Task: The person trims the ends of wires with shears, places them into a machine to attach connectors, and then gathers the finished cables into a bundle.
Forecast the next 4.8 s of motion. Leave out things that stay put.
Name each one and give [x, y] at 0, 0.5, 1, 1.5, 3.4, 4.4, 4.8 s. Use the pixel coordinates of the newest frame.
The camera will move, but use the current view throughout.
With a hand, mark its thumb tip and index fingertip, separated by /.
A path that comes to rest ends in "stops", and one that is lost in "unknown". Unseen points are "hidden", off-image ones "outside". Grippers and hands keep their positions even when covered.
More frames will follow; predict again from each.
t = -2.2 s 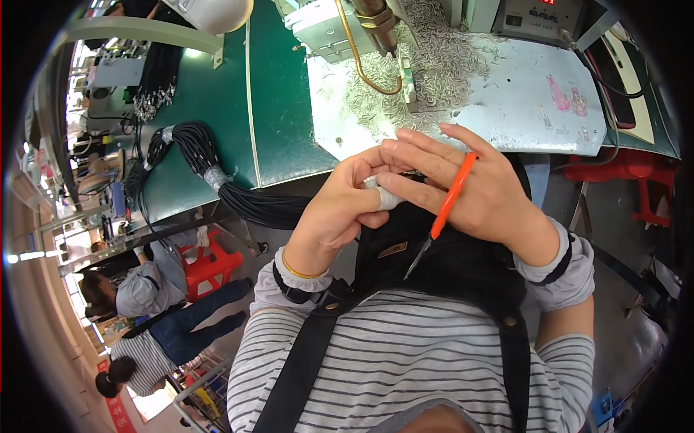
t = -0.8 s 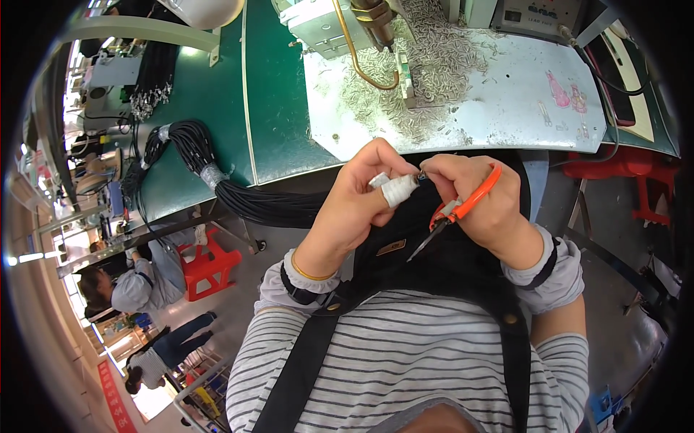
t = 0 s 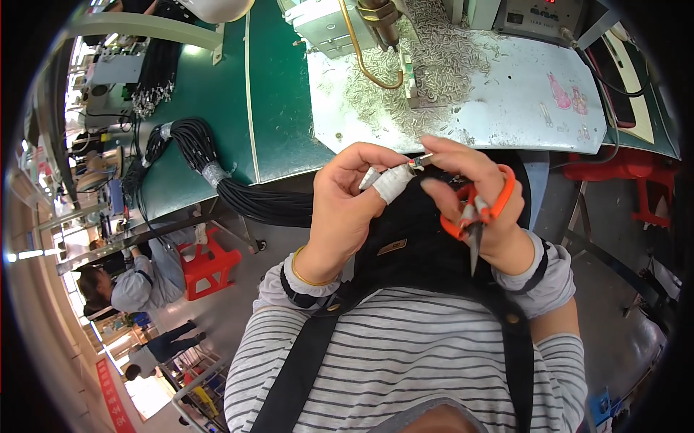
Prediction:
orange-handled shears: [475, 214] [435, 194] [444, 73] [440, 75] [530, 89] stops
long tied bundle of black cables: [216, 176] [216, 176] [216, 176] [216, 176] [233, 287] [284, 161] [259, 138]
single black cable with connector: [415, 163] [412, 151] [399, 84] [398, 91] hidden hidden hidden
left hand: [401, 181]/[398, 161] [395, 164]/[391, 146] [388, 79]/[388, 76] [385, 81]/[384, 79] outside [190, 51]/[200, 57] [156, 102]/[215, 105]
right hand: [433, 171]/[449, 170] [414, 193]/[440, 201] [421, 73]/[426, 81] [414, 81]/[420, 85] [193, 179]/[195, 204] [245, 130]/[250, 109] [211, 166]/[212, 120]

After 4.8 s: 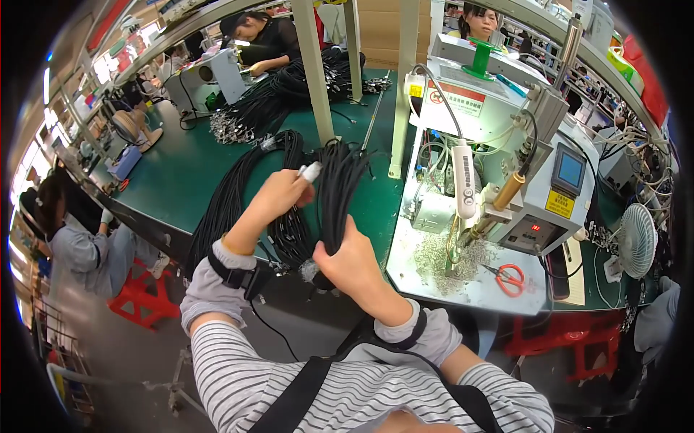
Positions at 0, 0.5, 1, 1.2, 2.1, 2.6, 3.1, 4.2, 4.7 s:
long tied bundle of black cables: [325, 244] [309, 217] [329, 223] [332, 219] [341, 246] [364, 236] [317, 290] [297, 283] [298, 280]
left hand: [314, 166]/[323, 201] [286, 144]/[354, 163] [318, 130]/[367, 141] [316, 122]/[361, 136] [314, 170]/[386, 201] [351, 78]/[362, 87] [256, 147]/[251, 153] [298, 138]/[306, 156] [284, 168]/[282, 183]
right hand: [322, 243]/[340, 215] [299, 257]/[315, 225] [312, 272]/[324, 246] [313, 276]/[322, 252] [314, 287]/[321, 268] [334, 289]/[338, 272] [354, 255]/[354, 249] [338, 259]/[336, 253] [339, 255]/[338, 251]

